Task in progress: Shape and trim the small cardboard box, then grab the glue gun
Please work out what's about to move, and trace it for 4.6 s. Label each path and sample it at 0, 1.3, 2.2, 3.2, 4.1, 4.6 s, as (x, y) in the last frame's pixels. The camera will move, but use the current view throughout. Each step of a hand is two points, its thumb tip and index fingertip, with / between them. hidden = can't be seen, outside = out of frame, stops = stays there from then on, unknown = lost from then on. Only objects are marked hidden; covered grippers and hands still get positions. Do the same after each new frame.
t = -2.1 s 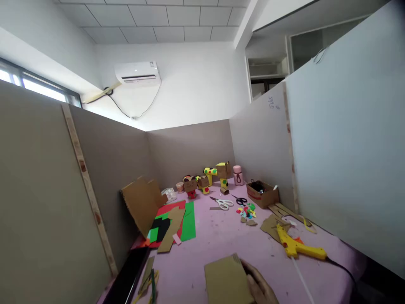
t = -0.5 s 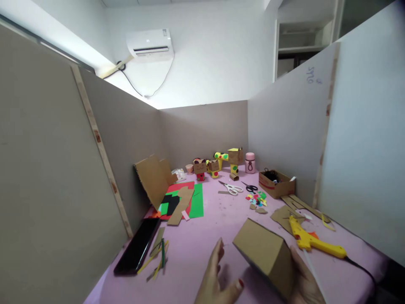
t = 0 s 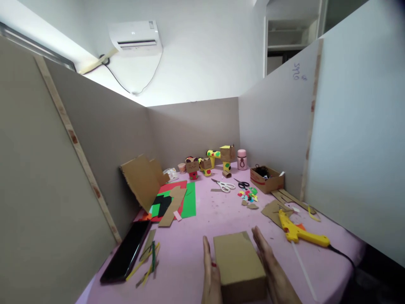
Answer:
left hand: (209, 259)/(203, 241) (200, 257)/(211, 249) (234, 273)/(217, 243) (213, 259)/(209, 245) (240, 286)/(206, 250) (217, 269)/(213, 243)
right hand: (265, 247)/(255, 231) (265, 262)/(243, 244) (255, 273)/(252, 234) (253, 251)/(243, 236) (260, 259)/(248, 237) (256, 253)/(247, 234)

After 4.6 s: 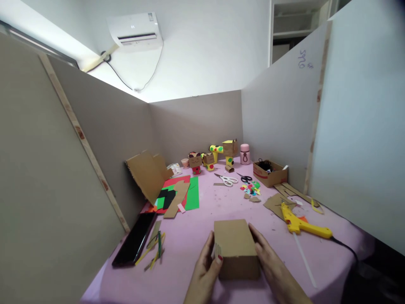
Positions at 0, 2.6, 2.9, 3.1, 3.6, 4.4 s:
small brown cardboard box: (236, 248) (255, 256) (234, 260) (239, 263) (245, 267) (234, 254)
left hand: (218, 254)/(214, 231) (244, 269)/(217, 228) (208, 241)/(213, 231) (200, 241)/(206, 231) (208, 261)/(216, 234) (203, 249)/(206, 230)

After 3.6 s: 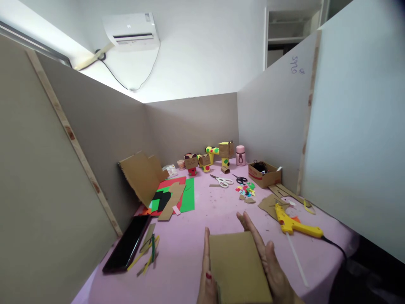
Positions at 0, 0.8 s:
small brown cardboard box: (239, 270) (229, 257)
left hand: (202, 265)/(211, 237) (198, 253)/(201, 233)
right hand: (269, 238)/(246, 216) (250, 244)/(246, 219)

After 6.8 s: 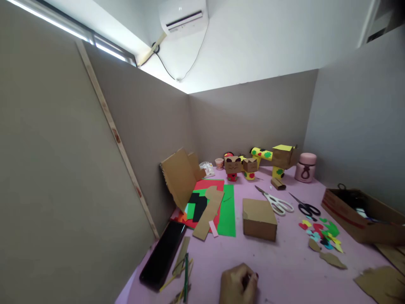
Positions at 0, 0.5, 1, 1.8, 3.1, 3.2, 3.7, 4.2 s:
small brown cardboard box: (259, 219) (259, 219) (259, 219) (270, 233) (275, 238) (275, 238) (273, 237) (268, 238)

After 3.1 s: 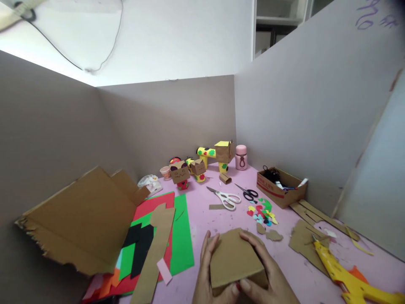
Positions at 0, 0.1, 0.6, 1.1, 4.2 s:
small brown cardboard box: (236, 263) (236, 263) (234, 261) (230, 265) (223, 267)
black-handled scissors: (248, 193) (248, 193) (248, 193) (248, 193) (246, 208)
left hand: (236, 285)/(219, 239) (237, 286)/(219, 239) (233, 285)/(217, 239) (215, 257)/(209, 238) (210, 277)/(215, 240)
right hand: (240, 279)/(239, 236) (240, 279)/(240, 236) (245, 278)/(240, 231) (250, 264)/(238, 235) (240, 206)/(239, 206)

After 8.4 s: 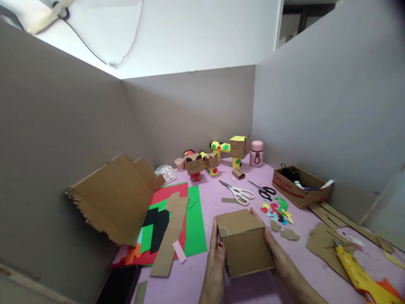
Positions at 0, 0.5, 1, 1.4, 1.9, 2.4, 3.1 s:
small brown cardboard box: (244, 242) (233, 241) (231, 247) (228, 233) (223, 234) (225, 231) (227, 223)
left hand: (217, 242)/(215, 221) (209, 241)/(207, 221) (203, 235)/(203, 220) (224, 241)/(202, 223) (211, 237)/(201, 219) (211, 235)/(200, 222) unknown
right hand: (263, 226)/(251, 213) (255, 242)/(246, 216) (246, 255)/(248, 222) (240, 247)/(243, 224) (249, 249)/(246, 219) (244, 240)/(240, 225) (240, 241)/(244, 215)

